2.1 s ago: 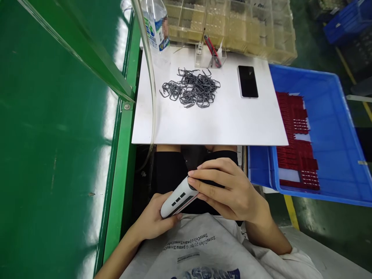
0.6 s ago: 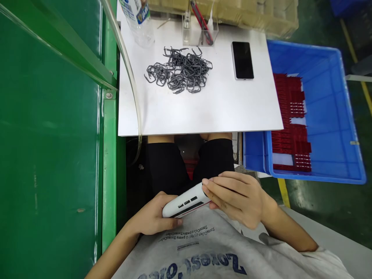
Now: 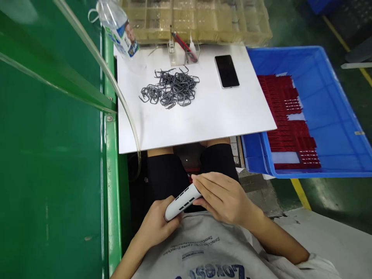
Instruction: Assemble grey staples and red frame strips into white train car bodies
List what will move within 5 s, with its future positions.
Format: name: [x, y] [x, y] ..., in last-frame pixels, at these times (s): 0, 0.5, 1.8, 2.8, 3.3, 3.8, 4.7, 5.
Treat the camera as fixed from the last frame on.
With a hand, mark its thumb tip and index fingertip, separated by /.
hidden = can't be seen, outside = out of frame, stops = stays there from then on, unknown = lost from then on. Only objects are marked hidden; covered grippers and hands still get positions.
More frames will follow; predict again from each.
white train car body with red stripe: [183, 201] [103, 225] [154, 194] [151, 198] [163, 200] [178, 202] [198, 210] [202, 210]
left hand: [181, 213]/[174, 216] [98, 235]/[123, 202] [161, 203]/[159, 195] [165, 204]/[163, 201] [171, 210]/[167, 208] [180, 214]/[177, 211] [199, 225]/[196, 217] [209, 228]/[202, 220]
right hand: [192, 201]/[187, 182] [181, 197]/[183, 189] [188, 110]/[188, 112] [157, 194]/[144, 186] [171, 196]/[154, 191] [192, 198]/[179, 187] [220, 209]/[213, 194] [223, 204]/[215, 189]

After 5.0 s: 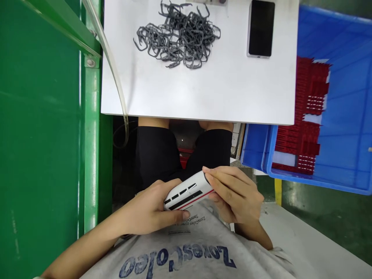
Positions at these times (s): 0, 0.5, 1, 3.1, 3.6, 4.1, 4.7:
white train car body with red stripe: [185, 195] [181, 198] [173, 198] hidden hidden hidden hidden
red frame strip: hidden hidden hidden [285, 167] [359, 165] [235, 116] [223, 125]
left hand: [189, 212]/[184, 202] [198, 216]/[190, 204] [198, 206]/[195, 191] unknown
right hand: [210, 194]/[205, 177] [215, 191]/[213, 174] [199, 191]/[209, 159] [270, 167]/[273, 162] [335, 153]/[331, 160] [244, 136]/[226, 129] [214, 141]/[206, 131]

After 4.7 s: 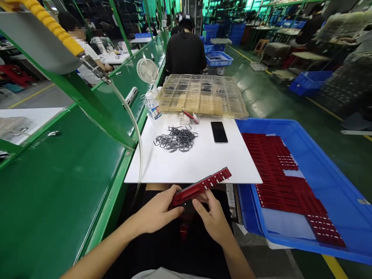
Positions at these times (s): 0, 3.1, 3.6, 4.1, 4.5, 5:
white train car body with red stripe: [131, 95] [90, 168] hidden [83, 258] [116, 248] [113, 240]
red frame strip: [199, 188] [187, 168] stops
yellow air blow gun: [49, 22] [49, 22] outside [177, 211] [186, 247] [180, 256]
left hand: [181, 209]/[183, 198] [103, 163]/[93, 166] [4, 243]/[53, 213] [106, 231]/[131, 213] [125, 241]/[148, 219] [123, 232]/[144, 215]

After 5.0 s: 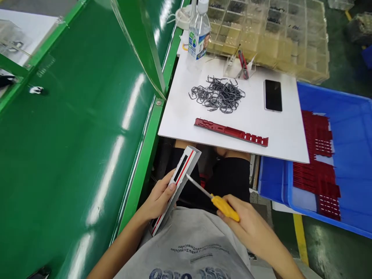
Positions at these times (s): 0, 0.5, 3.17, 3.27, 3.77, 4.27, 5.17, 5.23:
white train car body with red stripe: [176, 188] [173, 185] [176, 174] [175, 178] [209, 196] [236, 172] [241, 130] [241, 130]
yellow air blow gun: [225, 208] [212, 233] hidden hidden hidden hidden hidden hidden
left hand: [175, 182]/[183, 169] [173, 178]/[180, 167] [168, 177]/[172, 167] [170, 180]/[172, 169] [208, 207]/[205, 192] [206, 171]/[211, 162] [220, 125]/[218, 117] [219, 126]/[217, 118]
right hand: [218, 214]/[221, 218] [221, 235]/[223, 236] unknown

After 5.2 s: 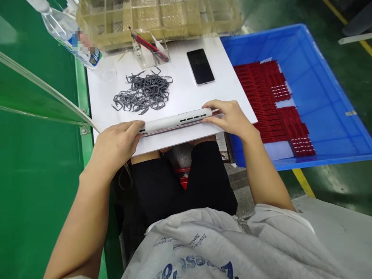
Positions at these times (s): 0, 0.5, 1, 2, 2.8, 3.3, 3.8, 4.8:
white train car body with red stripe: [169, 124] [171, 124] [185, 179] [108, 236] [111, 208] [118, 205] [123, 203] [130, 207]
grey U-shaped staple: hidden hidden hidden hidden [156, 99] [167, 104] [182, 103] hidden
left hand: [141, 132]/[142, 122] [148, 141]/[149, 127] [154, 210]/[153, 180] outside/[115, 190] [111, 198]/[128, 193] [123, 194]/[135, 191] [131, 189]/[138, 190] [149, 214]/[147, 211]
right hand: [201, 120]/[200, 110] [202, 120]/[201, 112] [228, 150]/[225, 154] [149, 230]/[153, 203] [154, 98]/[156, 102] [167, 107]/[174, 106] [182, 99]/[183, 94] [132, 207]/[109, 201]

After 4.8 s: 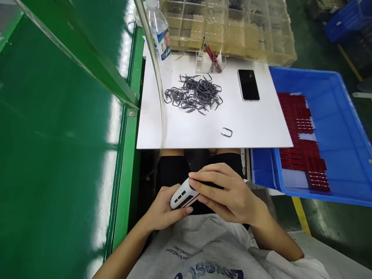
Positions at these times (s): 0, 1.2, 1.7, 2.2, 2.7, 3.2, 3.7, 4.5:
white train car body with red stripe: [184, 195] [198, 204] [198, 204] [142, 207] [143, 190] [179, 188] [188, 194] [193, 199]
left hand: [194, 207]/[186, 204] [199, 214]/[192, 212] [200, 211]/[191, 211] unknown
right hand: [201, 195]/[188, 185] [205, 212]/[210, 190] [205, 202]/[206, 182] [213, 183]/[209, 192] [224, 130]/[223, 124] [222, 131]/[217, 129] [205, 193]/[192, 183] [212, 196]/[203, 184]

